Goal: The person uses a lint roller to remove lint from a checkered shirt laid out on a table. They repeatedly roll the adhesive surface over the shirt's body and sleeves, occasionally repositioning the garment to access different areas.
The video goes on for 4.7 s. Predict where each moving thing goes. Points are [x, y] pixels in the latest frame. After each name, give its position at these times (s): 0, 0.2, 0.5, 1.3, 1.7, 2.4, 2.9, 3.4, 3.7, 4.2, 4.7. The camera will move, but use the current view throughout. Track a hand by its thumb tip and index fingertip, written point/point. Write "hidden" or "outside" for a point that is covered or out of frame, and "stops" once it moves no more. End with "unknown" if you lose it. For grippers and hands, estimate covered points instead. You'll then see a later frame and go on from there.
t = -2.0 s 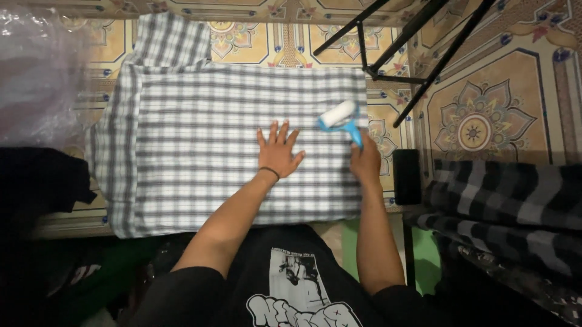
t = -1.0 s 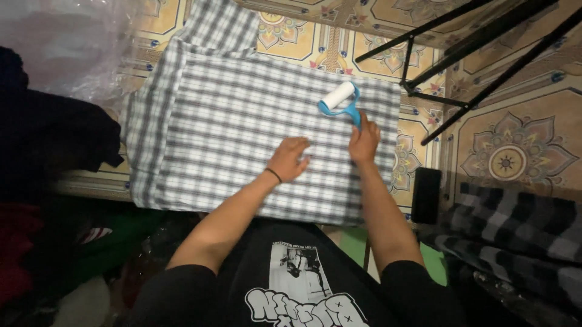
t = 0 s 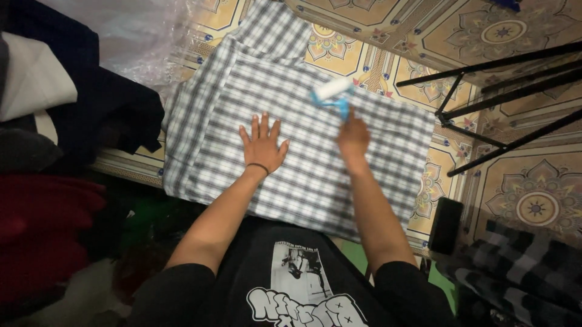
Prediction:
blue lint roller with white roll: [335, 94] [341, 101] [326, 132] [253, 93] [242, 88] [255, 103] [317, 136] [371, 154] [391, 154] [392, 110] [395, 94]
grey and white checkered shirt: [291, 141] [291, 141] [291, 141] [291, 141] [291, 141] [291, 141] [291, 141] [291, 141] [291, 141] [301, 139] [303, 122]
left hand: [287, 142]/[277, 123] [287, 141]/[277, 123] [285, 145]/[275, 126] [259, 142]/[245, 125] [232, 133]/[219, 117] [229, 129]/[210, 117] [283, 143]/[276, 125] [284, 141]/[274, 122] [282, 132]/[270, 111] [292, 98]/[280, 81] [298, 79]/[285, 62]
right hand: [346, 125]/[350, 111] [349, 131]/[356, 116] [347, 154]/[345, 138] [279, 115]/[275, 97] [270, 104]/[265, 87] [281, 125]/[278, 107] [340, 155]/[338, 138] [378, 180]/[388, 167] [388, 178]/[400, 173] [394, 133]/[403, 127] [396, 117]/[407, 111]

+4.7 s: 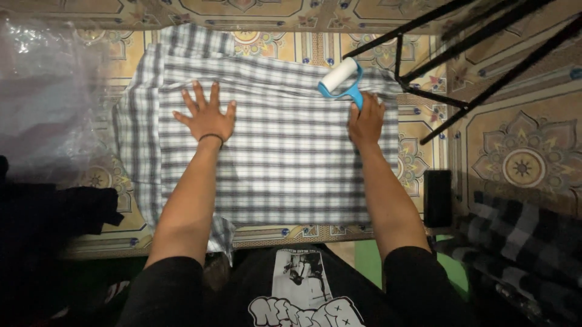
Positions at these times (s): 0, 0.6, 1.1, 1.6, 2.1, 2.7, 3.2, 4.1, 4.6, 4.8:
blue lint roller with white roll: [343, 80] [347, 95] [344, 93] [323, 137] [379, 166] [351, 138] [332, 150] [278, 137] [224, 136] [196, 136]
grey and white checkered shirt: [256, 141] [257, 155] stops
left hand: [232, 102]/[214, 87] [268, 149]/[261, 129] [293, 173]/[286, 154] [295, 179]/[287, 155] [326, 200]/[319, 172] [323, 201]/[316, 173] [291, 185]/[289, 176] [249, 183]/[234, 164] [199, 181]/[185, 171] [198, 180]/[187, 174]
right hand: [353, 103]/[362, 93] [437, 119]/[459, 114] [345, 134]/[359, 111] [340, 165]/[343, 151] [375, 197]/[388, 188] [367, 165]/[369, 151] [364, 169]/[358, 152] [313, 149]/[302, 135] [261, 145]/[249, 131] [234, 149]/[222, 132]

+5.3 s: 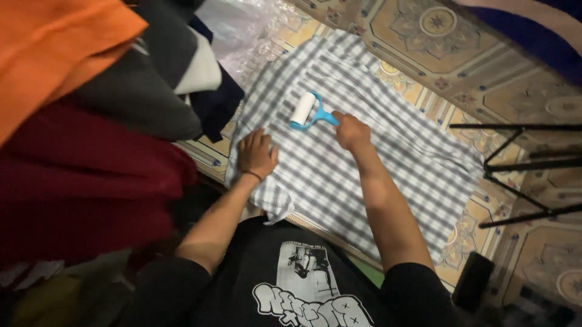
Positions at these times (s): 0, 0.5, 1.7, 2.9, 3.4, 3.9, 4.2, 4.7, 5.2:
blue lint roller with white roll: [310, 111] [263, 87] [256, 116] [360, 176] [407, 210] [427, 219] [441, 239] [423, 199] [428, 153]
grey and white checkered shirt: [349, 152] [349, 152] [349, 152] [349, 152] [349, 152] [349, 152] [349, 152] [349, 152] [357, 142]
left hand: [274, 148]/[269, 139] [271, 149]/[269, 145] [233, 145]/[233, 140] [330, 173]/[333, 153] [345, 179]/[345, 161] [393, 225]/[397, 207] [391, 223]/[394, 204] [342, 155]/[341, 136] [350, 121]/[345, 104]
right hand: [339, 128]/[332, 115] [284, 115]/[284, 96] [279, 141]/[277, 125] [381, 196]/[381, 182] [425, 239]/[427, 220] [436, 251]/[444, 234] [427, 268]/[440, 262] [417, 222]/[432, 220] [431, 169]/[443, 167]

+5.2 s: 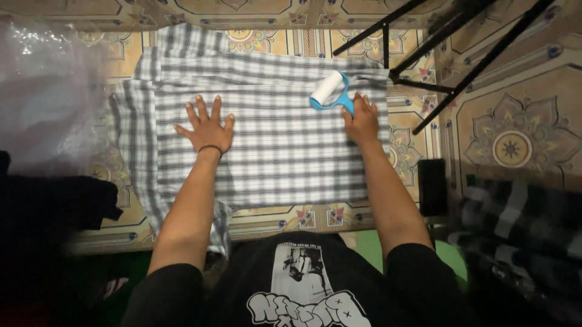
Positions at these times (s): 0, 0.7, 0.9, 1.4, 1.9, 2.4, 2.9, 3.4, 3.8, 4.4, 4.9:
blue lint roller with white roll: [332, 93] [307, 109] [305, 129] [381, 160] [380, 144] [378, 149] [379, 172] [318, 157] [317, 142] [285, 129] [240, 130]
left hand: [229, 116]/[217, 101] [257, 129]/[245, 107] [291, 164]/[281, 140] [300, 170]/[293, 149] [313, 180]/[304, 161] [313, 178]/[304, 160] [309, 178]/[302, 163] [300, 175]/[296, 165] [300, 173]/[293, 164] [276, 172]/[273, 163] [233, 175]/[217, 160]
right hand: [343, 108]/[354, 97] [323, 124]/[328, 116] [325, 147]/[329, 136] [383, 188]/[396, 179] [378, 169]/[390, 161] [374, 179]/[385, 169] [397, 196]/[397, 183] [346, 173]/[338, 158] [347, 161]/[340, 146] [319, 138]/[307, 126] [274, 143]/[267, 123]

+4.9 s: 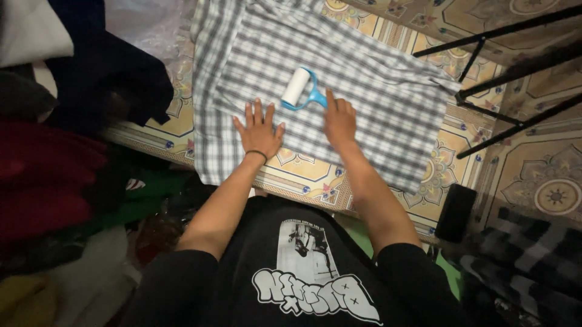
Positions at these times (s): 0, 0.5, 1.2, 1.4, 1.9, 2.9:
blue lint roller with white roll: [303, 89] [317, 92] [218, 61] [208, 59] [232, 94] [363, 151]
left hand: [282, 126]/[272, 108] [243, 115]/[233, 102] [236, 117]/[230, 112] [236, 118]/[229, 114] [220, 115]/[202, 103] [298, 157]/[293, 138]
right hand: [327, 114]/[330, 91] [344, 112]/[341, 95] [254, 77]/[242, 59] [243, 81]/[230, 61] [263, 120]/[255, 97] [389, 177]/[385, 156]

